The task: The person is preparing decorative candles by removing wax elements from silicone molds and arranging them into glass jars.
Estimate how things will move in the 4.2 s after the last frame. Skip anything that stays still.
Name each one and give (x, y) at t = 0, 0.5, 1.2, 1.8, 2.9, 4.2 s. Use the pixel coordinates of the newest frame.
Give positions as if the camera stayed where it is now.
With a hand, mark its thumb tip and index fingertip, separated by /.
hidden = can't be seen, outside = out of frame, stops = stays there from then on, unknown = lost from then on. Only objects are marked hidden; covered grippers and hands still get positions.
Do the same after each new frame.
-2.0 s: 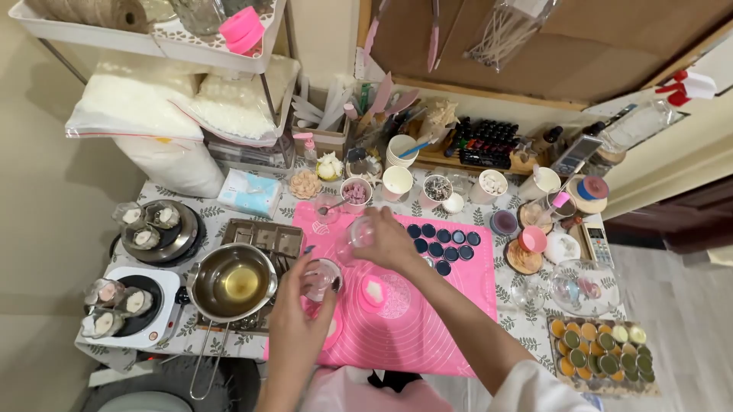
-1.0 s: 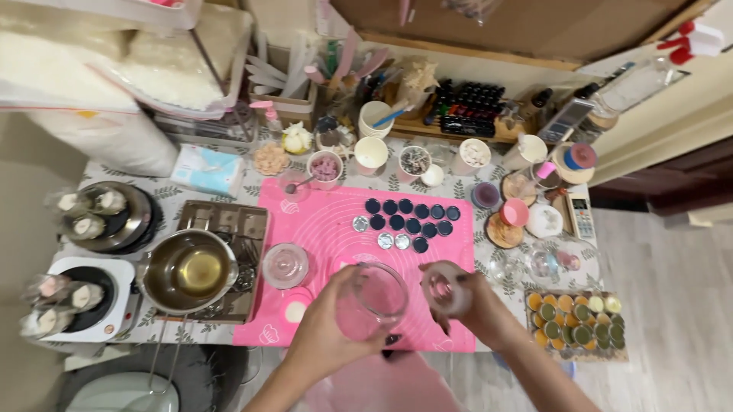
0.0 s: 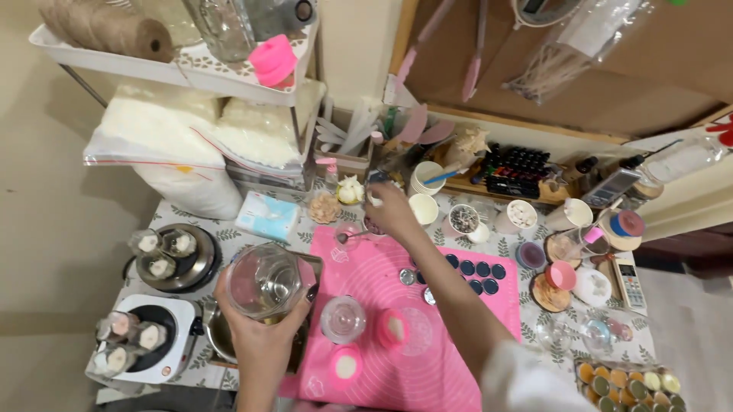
faceted glass jar: (265, 282) (219, 292) (296, 264) (421, 309) (469, 316) (469, 351)
yellow silicone cup: (349, 195) (349, 190) (356, 187) (437, 306) (502, 316) (501, 336)
bunch of white wax chunks: (350, 188) (357, 186) (373, 183) (438, 284) (479, 308) (461, 349)
left hand: (306, 302)/(235, 265) (262, 301)/(182, 264) (324, 290)/(264, 239) (443, 335)/(403, 270) (487, 353)/(452, 282) (481, 374)/(466, 320)
right hand: (373, 204)/(374, 187) (348, 199)/(344, 175) (368, 201)/(361, 168) (451, 310)/(406, 282) (521, 327)/(487, 287) (527, 341)/(513, 310)

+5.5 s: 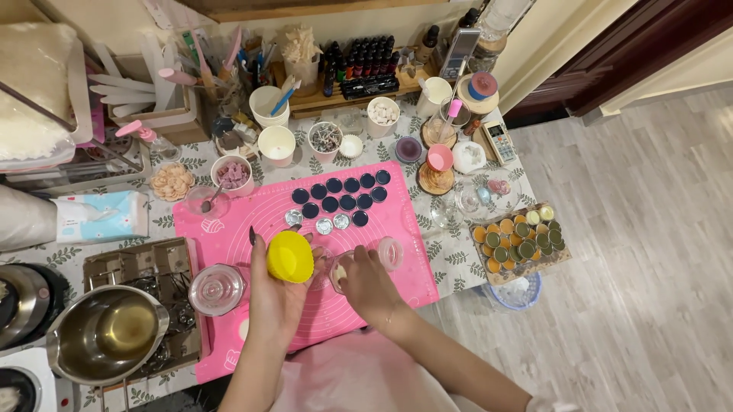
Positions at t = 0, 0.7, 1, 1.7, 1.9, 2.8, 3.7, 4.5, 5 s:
yellow silicone cup: (290, 256) (411, 163) (450, 161) (436, 160) stops
left hand: (256, 238)/(295, 233) (408, 156)/(402, 155) (447, 155)/(438, 157) (358, 238)/(360, 227) (338, 260)/(347, 242) (350, 285)/(342, 288) (348, 272)/(362, 267) (327, 286)/(316, 300) (178, 339)/(169, 318)
right hand: (347, 282)/(341, 266) (367, 283)/(365, 273) (374, 289)/(369, 265) (378, 242)/(374, 235) (364, 248)/(359, 240) (380, 276)/(378, 263) (377, 268)/(373, 261) (326, 216)/(324, 204) (228, 197)/(188, 168)

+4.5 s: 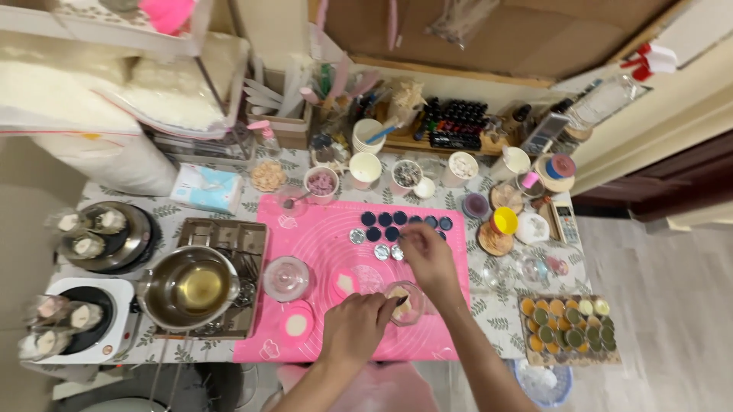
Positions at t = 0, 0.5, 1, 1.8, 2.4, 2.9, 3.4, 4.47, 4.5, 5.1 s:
small white wax scraps: hidden hidden hidden (327, 151) (322, 164) (397, 279) hidden hidden hidden hidden
large stemmed glass: (538, 268) (538, 268) (538, 268) (538, 268) (538, 268) (538, 268) (538, 268) (514, 250) (511, 245) (307, 234)
left hand: (393, 302)/(378, 312) (261, 306)/(260, 286) (247, 305)/(243, 297) (223, 291)/(223, 279) (222, 296)/(226, 278) (330, 294)/(336, 272) (322, 297)/(324, 313) (353, 306)/(352, 291) (353, 302)/(352, 293) (339, 268)/(282, 203)
right hand: (405, 240)/(405, 230) (317, 201)/(294, 168) (299, 181)/(288, 143) (315, 180)/(322, 163) (326, 184)/(329, 168) (400, 287)/(402, 271) (412, 308)/(412, 287) (501, 267)/(505, 262) (500, 264)/(505, 257) (335, 253)/(316, 238)

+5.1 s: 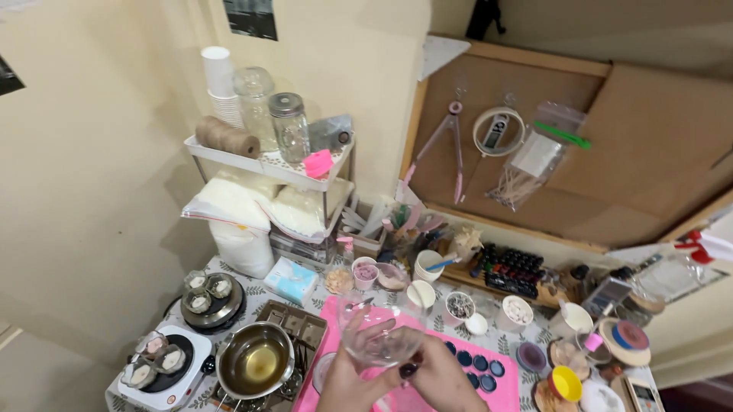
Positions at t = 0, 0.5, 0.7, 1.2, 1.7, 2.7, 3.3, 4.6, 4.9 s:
large stemmed glass: (381, 332) (215, 143) (179, 110) (131, 108) (128, 114) (151, 128) (159, 102) (358, 190) (469, 233)
gray metal scraper: (330, 132) (330, 132) (330, 132) (323, 123) (322, 111) hidden hidden hidden hidden
mason jar with metal lid: (291, 127) (291, 127) (291, 127) (291, 127) (291, 127) (297, 111) stops
tall pink silicone mold: (318, 164) (318, 164) (318, 164) (318, 164) (318, 164) (318, 164) (309, 160) (313, 148) (313, 148)
left hand: (403, 372)/(366, 302) (244, 189)/(209, 141) (213, 150)/(180, 112) (171, 148)/(138, 118) (160, 159)/(131, 126) (182, 172)/(151, 133) (186, 149)/(162, 115) (315, 199)/(366, 190) (458, 288)/(439, 210)
right hand: (400, 359)/(386, 340) (348, 166)/(353, 156) (335, 141)/(347, 132) (329, 126)/(333, 124) (324, 115)/(325, 112) (286, 118)/(305, 89) (299, 163)/(318, 140) (475, 307)/(462, 293) (456, 345)/(453, 304)

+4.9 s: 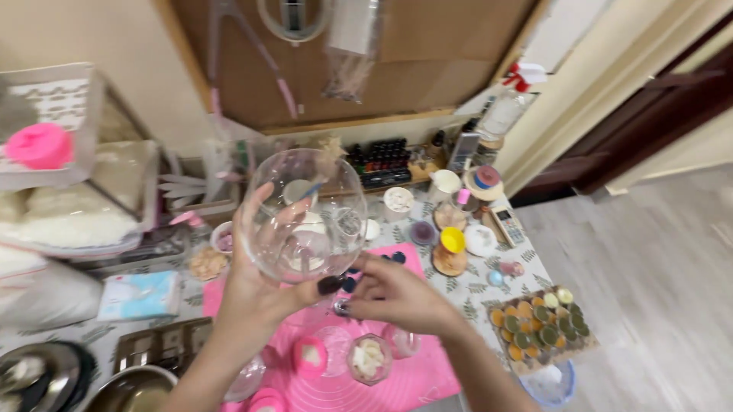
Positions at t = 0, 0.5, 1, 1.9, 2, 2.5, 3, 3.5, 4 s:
large stemmed glass: (305, 220) (495, 240) (485, 275) (492, 276) stops
pink silicone flower mold: (309, 356) (309, 356) (309, 356) (309, 356) (309, 356) (303, 344) (319, 337) (343, 329) (359, 318)
white wax flower: (310, 355) (310, 355) (310, 355) (310, 355) (310, 355) (315, 349) (321, 340) (344, 331) (360, 320)
left hand: (323, 289)/(266, 188) (440, 285)/(373, 181) (324, 292)/(324, 271) (287, 330)/(281, 299) (273, 349)/(250, 310) (203, 370)/(184, 335) (279, 357)/(276, 324) (331, 342)/(327, 316) (342, 325)/(341, 298)
right hand: (356, 315)/(338, 271) (471, 263)/(463, 250) (469, 284)/(462, 279) (459, 334)/(460, 328) (438, 340)/(436, 333) (312, 352)/(310, 319) (296, 366)/(308, 320) (348, 346)/(338, 309) (377, 329)/(366, 299)

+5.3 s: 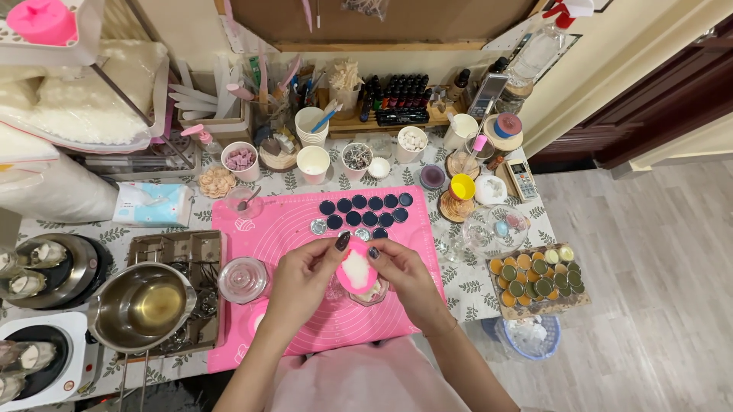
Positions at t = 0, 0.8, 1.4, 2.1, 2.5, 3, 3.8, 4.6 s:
pink silicone flower mold: (356, 267) (346, 268) (339, 257) (334, 269) (332, 272) (328, 272) (321, 269) (314, 275)
white wax flower: (356, 269) (346, 268) (340, 257) (332, 268) (326, 272) (327, 272) (332, 267) (376, 255)
left hand: (344, 247)/(349, 248) (328, 247)/(345, 250) (313, 242)/(323, 240) (304, 249)/(321, 259) (307, 256)/(328, 260) (309, 253)/(325, 261) (313, 249)/(317, 258) (296, 261)/(302, 268)
right hand: (373, 257)/(362, 255) (366, 250)/(349, 255) (366, 265)/(351, 255) (360, 272)/(346, 267) (363, 274)/(341, 266) (349, 281)/(340, 275) (336, 284)/(339, 260) (381, 217)/(353, 232)

